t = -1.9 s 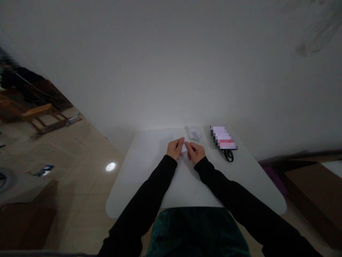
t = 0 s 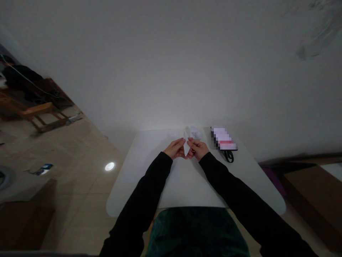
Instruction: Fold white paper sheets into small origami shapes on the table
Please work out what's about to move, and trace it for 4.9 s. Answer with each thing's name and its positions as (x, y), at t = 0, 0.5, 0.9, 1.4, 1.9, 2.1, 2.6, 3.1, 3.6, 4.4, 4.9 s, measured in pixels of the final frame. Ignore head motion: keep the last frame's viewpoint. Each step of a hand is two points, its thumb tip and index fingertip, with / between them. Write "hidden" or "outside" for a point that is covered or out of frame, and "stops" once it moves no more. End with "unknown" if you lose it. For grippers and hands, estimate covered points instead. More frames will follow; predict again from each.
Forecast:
left hand: (185, 139)/(190, 141) (183, 138)/(188, 143) (186, 142)/(189, 140) (185, 141)/(183, 137) (186, 141)/(185, 137) (187, 143)/(187, 138) (183, 142)/(188, 141) (187, 142)/(183, 135) (188, 144)/(187, 140) (190, 146)/(189, 145) (188, 146)/(187, 141)
right hand: (188, 142)/(188, 146) (188, 142)/(187, 144) (189, 141)/(187, 141) (185, 144)/(186, 141) (188, 144)/(188, 139) (189, 144)/(189, 140) (192, 144)/(190, 142) (192, 144)/(189, 141) (189, 142)/(190, 139) (189, 142)/(192, 147) (189, 142)/(189, 143)

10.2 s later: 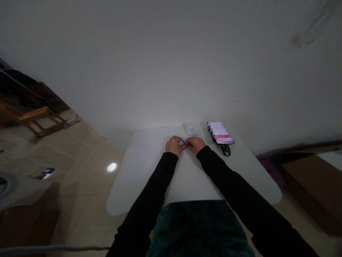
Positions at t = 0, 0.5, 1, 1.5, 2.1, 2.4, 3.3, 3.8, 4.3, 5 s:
left hand: (185, 145)/(183, 143) (184, 145)/(183, 144) (185, 146)/(183, 145) (184, 147)/(185, 145) (182, 142)/(184, 142) (179, 148)/(181, 141) (179, 141)/(182, 138) (179, 142)/(183, 138) (181, 141)/(180, 138) (179, 138)/(179, 138)

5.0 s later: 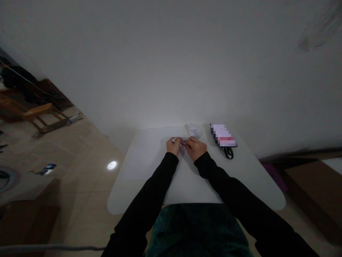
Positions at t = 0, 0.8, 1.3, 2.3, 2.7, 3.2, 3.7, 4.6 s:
white folded paper: (181, 142) (188, 139) (190, 139) (184, 143) (183, 143) (185, 144) (182, 139) (187, 138)
left hand: (181, 139)/(181, 139) (189, 138)/(192, 137) (192, 141)/(193, 135) (176, 133)/(185, 133) (176, 133)/(186, 136) (177, 133)/(188, 136) (178, 134)/(184, 134) (187, 138)/(191, 136)

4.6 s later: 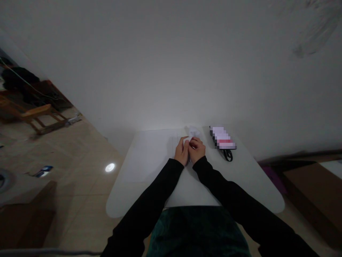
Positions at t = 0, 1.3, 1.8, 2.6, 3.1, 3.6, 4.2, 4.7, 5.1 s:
left hand: (187, 141)/(191, 139) (183, 139)/(183, 136) (188, 143)/(186, 137) (184, 140)/(184, 136) (181, 139)/(182, 137) (186, 141)/(184, 135) (192, 147)/(187, 142) (191, 148)/(191, 144) (191, 144)/(190, 143)
right hand: (187, 143)/(186, 144) (184, 148)/(184, 148) (186, 145)/(185, 145) (184, 146)/(183, 144) (184, 144)/(186, 144) (188, 142)/(189, 141) (192, 141)/(190, 139) (189, 139)/(189, 138) (195, 135)/(191, 138)

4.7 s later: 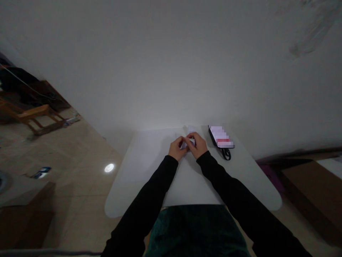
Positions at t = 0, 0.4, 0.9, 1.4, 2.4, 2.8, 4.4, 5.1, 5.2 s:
left hand: (190, 147)/(189, 144) (189, 143)/(188, 143) (188, 144)/(186, 143) (186, 143)/(185, 141) (182, 140)/(176, 132) (181, 142)/(180, 140) (180, 134)/(190, 139) (186, 137)/(190, 135) (186, 138)/(190, 135)
right hand: (188, 139)/(188, 137) (193, 135)/(190, 137) (191, 136)/(188, 139) (190, 136)/(189, 139) (185, 142)/(188, 143) stops

